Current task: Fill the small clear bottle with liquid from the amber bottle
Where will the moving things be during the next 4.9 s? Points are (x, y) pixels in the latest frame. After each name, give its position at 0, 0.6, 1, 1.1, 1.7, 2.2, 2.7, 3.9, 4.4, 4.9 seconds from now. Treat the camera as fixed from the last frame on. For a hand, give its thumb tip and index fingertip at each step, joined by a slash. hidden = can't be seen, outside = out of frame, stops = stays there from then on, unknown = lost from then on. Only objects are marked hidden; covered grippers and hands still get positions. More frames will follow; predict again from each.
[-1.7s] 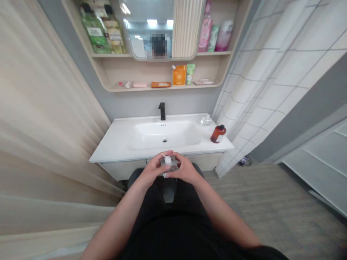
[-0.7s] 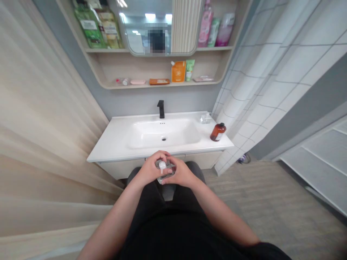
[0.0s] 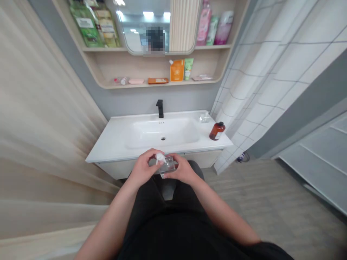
small clear square bottle: (167, 166) (168, 166) (168, 165) (168, 165) (171, 159) (170, 158) (158, 160) (102, 146) stops
white pump top with tube: (160, 157) (158, 156) (149, 157) (142, 154) (113, 139) (113, 136) stops
amber bottle with white label: (217, 131) (217, 131) (217, 131) (217, 131) (217, 131) (217, 131) (217, 131) (217, 131) (206, 136) (174, 168)
small black screw cap: (221, 124) (221, 124) (221, 124) (221, 124) (221, 124) (221, 124) (221, 124) (221, 124) (209, 126) (165, 163)
left hand: (164, 161)/(163, 156) (159, 159)/(159, 153) (153, 160)/(151, 154) (145, 157)/(142, 150) (116, 139)/(113, 139) (115, 136)/(112, 135) (150, 165)/(148, 150) (111, 148)/(96, 149) (111, 150)/(102, 149) (169, 164)/(168, 163)
right hand: (162, 178)/(165, 158) (163, 177)/(166, 158) (163, 177)/(167, 158) (164, 176)/(168, 158) (166, 167)/(169, 153) (165, 165)/(169, 151) (154, 169)/(157, 152) (210, 134)/(231, 128) (199, 139)/(207, 132) (174, 182)/(168, 164)

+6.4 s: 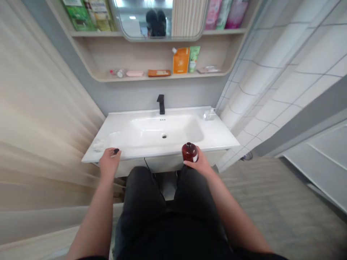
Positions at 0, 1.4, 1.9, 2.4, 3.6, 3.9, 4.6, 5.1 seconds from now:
small clear square bottle: (99, 146) hidden (125, 131) (150, 131) stops
amber bottle with white label: (189, 153) (189, 143) (172, 128) (168, 132) (165, 135) stops
right hand: (183, 161)/(189, 146) (183, 148)/(191, 136) (168, 136)/(173, 124) (167, 140)/(168, 129) (164, 142)/(164, 130) stops

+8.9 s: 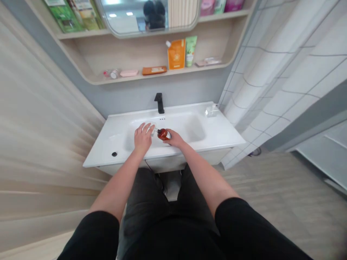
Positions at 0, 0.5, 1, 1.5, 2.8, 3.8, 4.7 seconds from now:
small clear square bottle: (151, 131) (152, 128) (152, 126) (153, 124) (159, 115) (167, 110) (171, 110)
amber bottle with white label: (164, 134) (164, 134) (164, 133) (164, 133) (166, 130) stops
left hand: (148, 135)/(154, 126) (149, 134)/(155, 124) (149, 132)/(157, 123) (150, 130)/(159, 122) (156, 124)/(166, 119) (164, 120)/(172, 119) (167, 120)/(175, 120)
right hand: (164, 142)/(163, 130) (163, 141)/(164, 129) (163, 141)/(164, 128) (163, 140)/(164, 128) (163, 137)/(166, 125) (164, 135)/(169, 123) (165, 134)/(169, 122)

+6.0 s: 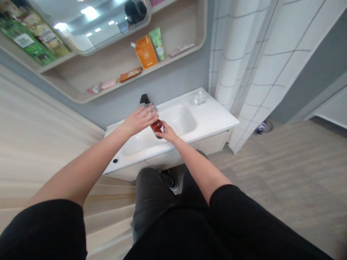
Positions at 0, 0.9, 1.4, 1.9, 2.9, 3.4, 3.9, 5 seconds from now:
small clear square bottle: (152, 110) (139, 136) (143, 138) (143, 138) (157, 136) stops
white pump top with tube: hidden (111, 146) (111, 146) (111, 146) (109, 147) (135, 138) (151, 134) (153, 137)
amber bottle with white label: (158, 128) (159, 129) (196, 109) (206, 110) stops
left hand: (150, 121)/(159, 119) (144, 140)/(137, 135) (147, 142)/(140, 137) (146, 142)/(139, 136) (115, 146)/(111, 146) (137, 138)/(137, 137) (153, 135)/(151, 137) (154, 140)/(158, 135)
right hand: (154, 134)/(157, 121) (155, 134)/(159, 123) (189, 113)/(198, 105) (203, 112)/(208, 104) (154, 142)/(157, 134) stops

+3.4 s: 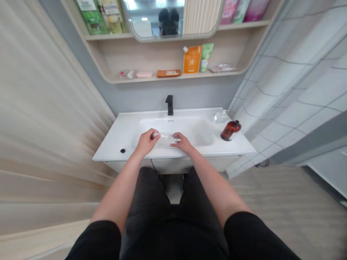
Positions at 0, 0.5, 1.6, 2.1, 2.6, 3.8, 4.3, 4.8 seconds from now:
small clear square bottle: (175, 139) (175, 140) (175, 141) (175, 142) (174, 141) (172, 140) (163, 138) (117, 133)
white pump top with tube: (156, 134) (170, 136) (171, 139) (171, 137) (170, 138) (169, 136) (163, 133) (114, 130)
left hand: (158, 135)/(157, 135) (172, 138)/(169, 139) (172, 142)/(177, 139) (171, 140)/(176, 138) (168, 141)/(176, 136) (171, 139)/(171, 129) (162, 143)/(157, 134) (125, 135)/(119, 133)

